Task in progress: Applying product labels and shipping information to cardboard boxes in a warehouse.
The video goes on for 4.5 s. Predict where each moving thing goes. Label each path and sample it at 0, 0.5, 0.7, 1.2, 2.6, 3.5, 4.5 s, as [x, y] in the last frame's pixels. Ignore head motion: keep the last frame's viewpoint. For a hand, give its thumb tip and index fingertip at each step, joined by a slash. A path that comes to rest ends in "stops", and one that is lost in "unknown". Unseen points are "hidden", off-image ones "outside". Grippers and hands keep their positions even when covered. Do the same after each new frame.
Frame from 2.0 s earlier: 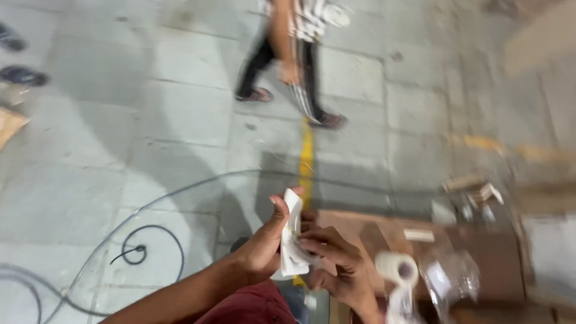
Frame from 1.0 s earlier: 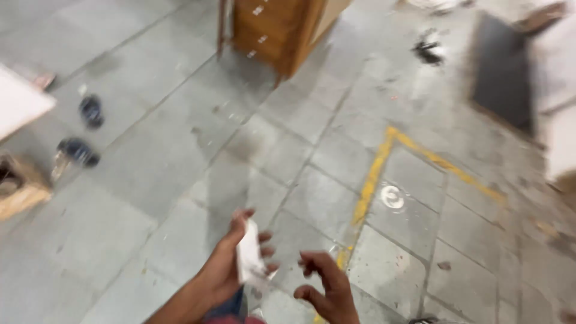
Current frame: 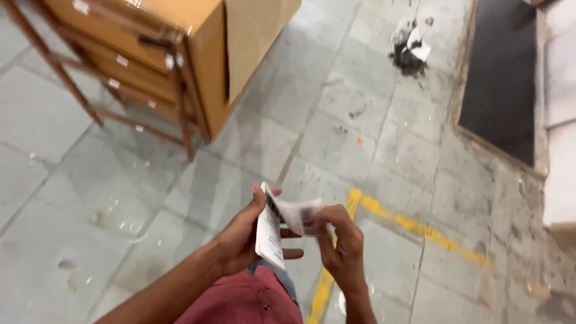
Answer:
folded strip of white barcode labels: [277, 225] [373, 15] outside outside outside outside outside
left hand: [254, 181]/[285, 188] outside/[380, 15] outside outside outside outside outside
right hand: [320, 218]/[328, 207] [402, 21]/[403, 15] outside outside unknown

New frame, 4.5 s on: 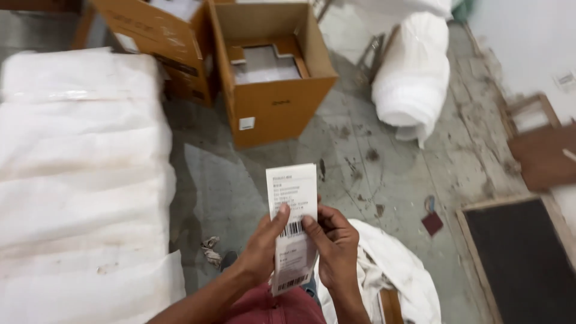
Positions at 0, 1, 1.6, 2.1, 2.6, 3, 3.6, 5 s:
folded strip of white barcode labels: [292, 225] [483, 93] outside outside outside outside outside outside
left hand: [285, 208]/[315, 204] [477, 66]/[488, 85] outside/[570, 72] outside outside outside outside outside
right hand: [306, 225]/[306, 215] [519, 93]/[519, 90] outside outside outside outside outside outside

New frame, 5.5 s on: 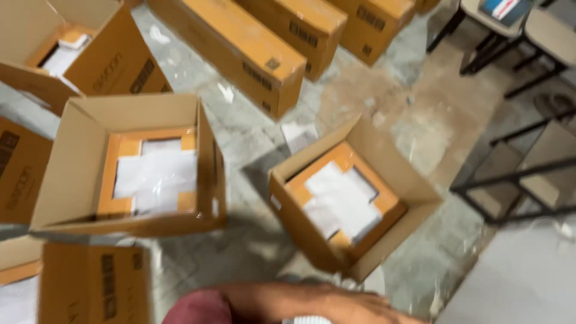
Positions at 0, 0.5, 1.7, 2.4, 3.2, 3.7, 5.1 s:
folded strip of white barcode labels: [306, 319] [565, 201] outside outside outside outside outside
left hand: outside [503, 239]/[511, 225] [547, 76]/[570, 56] outside outside outside outside

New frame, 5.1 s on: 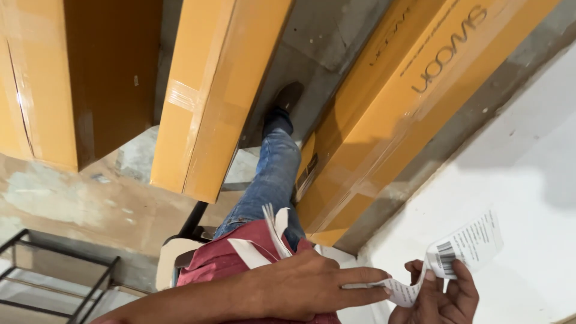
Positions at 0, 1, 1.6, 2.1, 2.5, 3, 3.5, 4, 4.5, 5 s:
folded strip of white barcode labels: [414, 283] [307, 309] [298, 301] [304, 309] [340, 318] [387, 290] [367, 310] outside outside outside
left hand: [328, 298]/[384, 289] [269, 315]/[284, 309] [263, 314]/[277, 304] [261, 318]/[280, 314] [282, 322]/[311, 317] [320, 303]/[358, 296] [314, 318]/[339, 320] outside outside outside
right hand: [430, 275]/[451, 264] [323, 314]/[333, 311] [314, 297]/[323, 292] [314, 312]/[325, 310] [352, 319]/[366, 318] [418, 300]/[435, 295] [411, 304]/[428, 299] outside outside/[171, 322] outside

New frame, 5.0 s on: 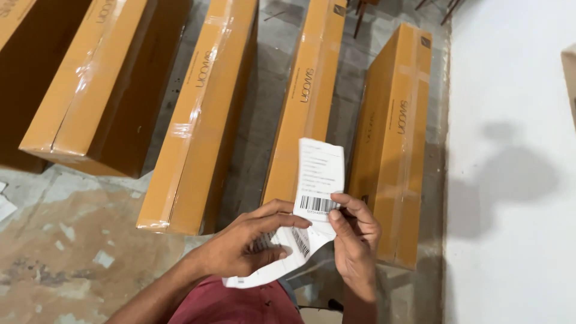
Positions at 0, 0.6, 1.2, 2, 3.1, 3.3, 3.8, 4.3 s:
folded strip of white barcode labels: [301, 229] [210, 263] [51, 293] outside outside outside [11, 205] [8, 174]
single white barcode label: hidden hidden hidden hidden outside outside outside [4, 242]
left hand: [284, 255]/[307, 225] [206, 271]/[239, 241] [53, 302]/[92, 307] outside outside outside [20, 271]/[39, 271] [73, 219]/[100, 203]
right hand: [334, 214]/[335, 197] [245, 247]/[248, 233] [121, 305]/[130, 293] outside outside outside outside outside

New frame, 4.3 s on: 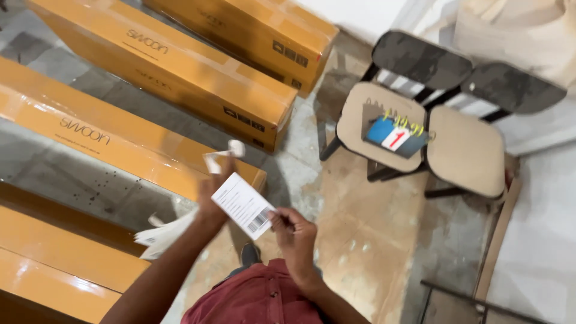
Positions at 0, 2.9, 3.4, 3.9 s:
single white barcode label: [244, 206] [279, 132] stops
right hand: [271, 214]/[270, 212] [283, 129]/[288, 127] [265, 141]/[281, 130] [268, 171]/[274, 161]

